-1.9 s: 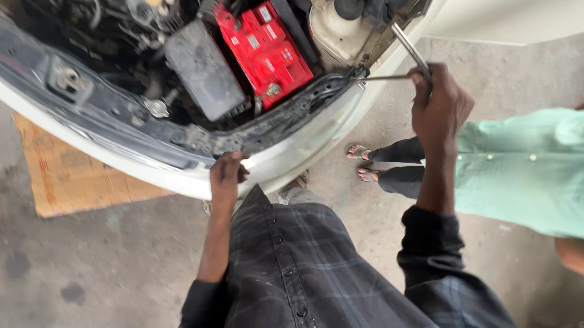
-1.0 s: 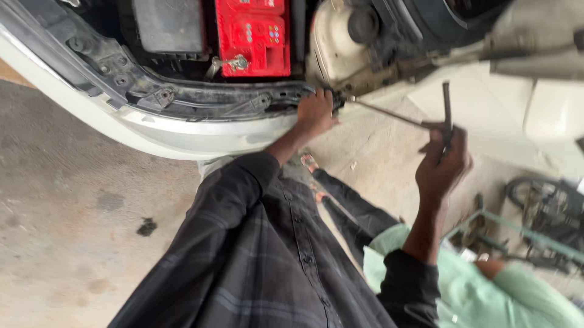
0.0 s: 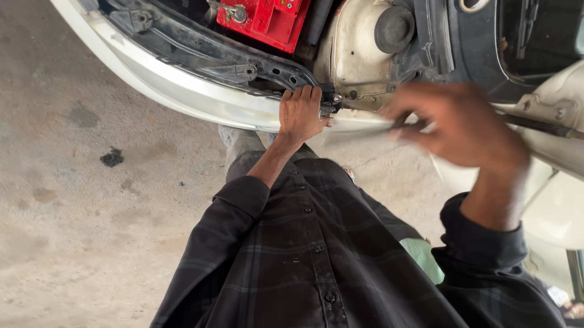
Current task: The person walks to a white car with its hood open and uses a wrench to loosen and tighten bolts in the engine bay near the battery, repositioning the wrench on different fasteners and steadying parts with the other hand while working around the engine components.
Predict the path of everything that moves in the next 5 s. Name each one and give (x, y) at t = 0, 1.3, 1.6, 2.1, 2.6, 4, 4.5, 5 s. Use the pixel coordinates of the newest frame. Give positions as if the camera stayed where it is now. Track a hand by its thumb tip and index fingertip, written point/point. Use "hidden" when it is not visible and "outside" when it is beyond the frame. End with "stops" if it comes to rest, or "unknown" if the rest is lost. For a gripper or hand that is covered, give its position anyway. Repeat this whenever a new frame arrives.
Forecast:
metal T-handle socket wrench: (388, 116) (415, 102) (420, 107) (433, 108) (429, 102) (428, 84) (437, 97) (434, 88)
left hand: (331, 125)/(315, 99) (337, 130)/(322, 101) (357, 138)/(360, 94) (385, 107)/(374, 102) (382, 108)/(371, 103) (382, 102)/(374, 101) stops
right hand: (388, 131)/(392, 120) (488, 69)/(458, 91) (484, 81)/(470, 56) (473, 98)/(471, 82) (438, 100)/(475, 109) (441, 111)/(467, 60) (456, 102)/(514, 88) (458, 99)/(511, 78)

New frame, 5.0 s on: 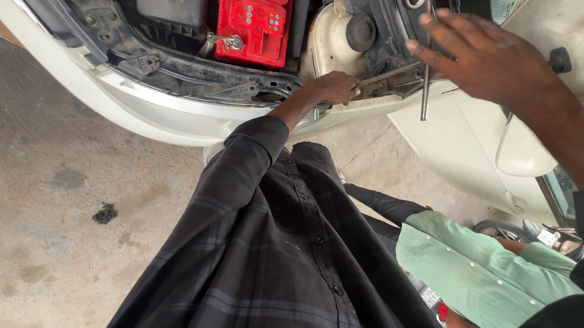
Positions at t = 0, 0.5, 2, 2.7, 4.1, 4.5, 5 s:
metal T-handle socket wrench: (401, 70) (392, 91) (374, 61) (381, 59) (351, 151) (369, 127) (386, 94)
left hand: (360, 92)/(351, 97) (357, 100)/(347, 101) (331, 81)/(304, 92) (324, 103)/(325, 82) (328, 107)/(322, 95) (330, 120)/(314, 89) (320, 127)/(305, 103)
right hand: (425, 69)/(456, 46) (432, 49)/(446, 48) (389, 49)/(405, 33) (425, 60)/(410, 28) (357, 154)/(352, 133) (387, 155)/(383, 135) (409, 103)/(407, 90)

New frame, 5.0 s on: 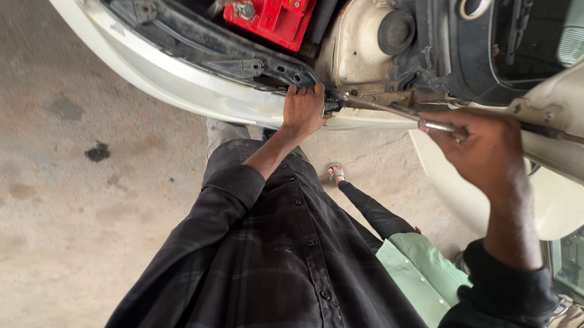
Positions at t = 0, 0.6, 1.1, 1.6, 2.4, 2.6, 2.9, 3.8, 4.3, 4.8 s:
metal T-handle socket wrench: (401, 113) (362, 100) (364, 71) (365, 81) (378, 90) (370, 74) (368, 75) (403, 98) (399, 114) (398, 63)
left hand: (326, 124)/(316, 94) (323, 120)/(312, 95) (325, 120)/(316, 86) (326, 121)/(323, 90) (326, 119)/(325, 82) (327, 119)/(322, 84) (326, 120)/(320, 84) (326, 121)/(312, 95) stops
right hand: (424, 130)/(426, 115) (390, 106)/(379, 99) (379, 12)/(363, 54) (387, 121)/(368, 65) (389, 28)/(368, 45) outside/(355, 13) (357, 7)/(340, 21) (416, 73)/(383, 77) (421, 66)/(383, 79) outside/(379, 4)

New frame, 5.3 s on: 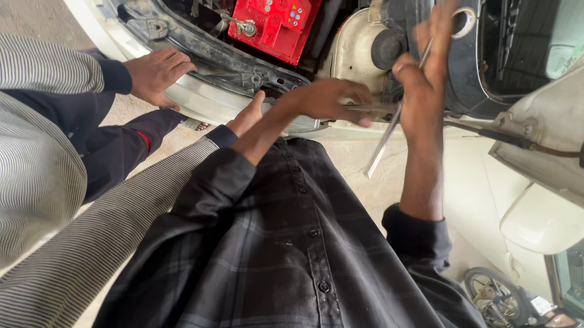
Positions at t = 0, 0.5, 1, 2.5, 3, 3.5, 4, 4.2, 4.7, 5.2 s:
metal T-handle socket wrench: (381, 108) (366, 80) (382, 88) (404, 106) (402, 108) (403, 106) (395, 109) (403, 107) (390, 112) (395, 108)
left hand: (365, 121)/(361, 106) (364, 97)/(360, 97) (381, 109)/(362, 112) (372, 129)/(351, 125) (374, 130)/(348, 124) (370, 131)/(345, 124) (366, 130)/(342, 122) (369, 127)/(344, 122) (362, 132)/(339, 122) (366, 132)/(344, 124)
right hand: (404, 67)/(433, 7) (388, 54)/(386, 34) (395, 48)/(374, 37) (423, 89)/(428, 78) (412, 112)/(434, 87) (405, 58)/(391, 71) (417, 98)/(436, 69) (419, 99)/(443, 116) (411, 114)/(432, 82) (412, 107)/(440, 122)

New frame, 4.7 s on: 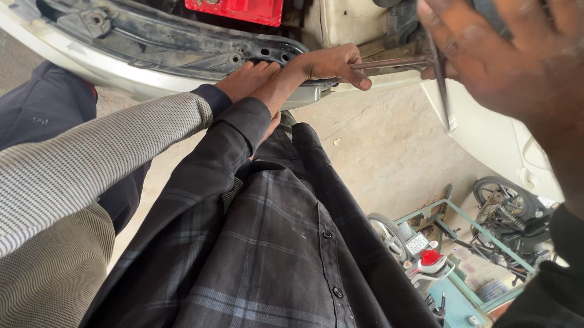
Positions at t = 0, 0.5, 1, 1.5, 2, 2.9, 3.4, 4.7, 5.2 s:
metal T-handle socket wrench: (403, 62) (407, 53) (406, 51) (408, 50) (391, 54) (380, 47) (384, 52) (358, 44) (371, 43)
left hand: (369, 87)/(339, 79) (373, 86)/(345, 80) (372, 85)/(346, 78) (372, 83)/(339, 80) (365, 72)/(340, 78) (356, 69)/(353, 65) (364, 70)/(360, 56) (356, 57)/(341, 54) (374, 58)/(362, 61)
right hand: (436, 69)/(463, 21) (434, 55)/(468, 65) (464, 26)/(458, 43) (448, 33)/(450, 41) (411, 45)/(429, 40) (403, 34)/(442, 33) (390, 49)/(434, 47) (333, 95)/(357, 50) (295, 7)/outside

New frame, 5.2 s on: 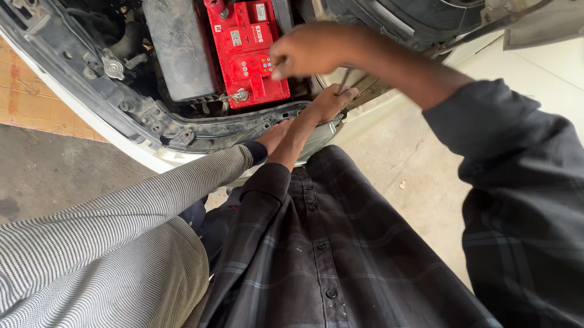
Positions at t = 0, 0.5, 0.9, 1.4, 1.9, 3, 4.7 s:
metal T-handle socket wrench: (347, 77) (349, 78) (339, 86) (324, 93) (332, 78) (344, 94) (332, 85)
left hand: (362, 88)/(358, 95) (356, 90)/(345, 105) (354, 96)/(354, 102) (350, 100)/(345, 113) (336, 115)/(334, 119) (359, 108)/(367, 106) (349, 86)/(325, 88)
right hand: (276, 76)/(281, 65) (351, 109)/(329, 79) (264, 62)/(252, 60) (367, 70)/(362, 56) (276, 119)/(260, 89) (320, 78)/(331, 98) (314, 81)/(317, 64)

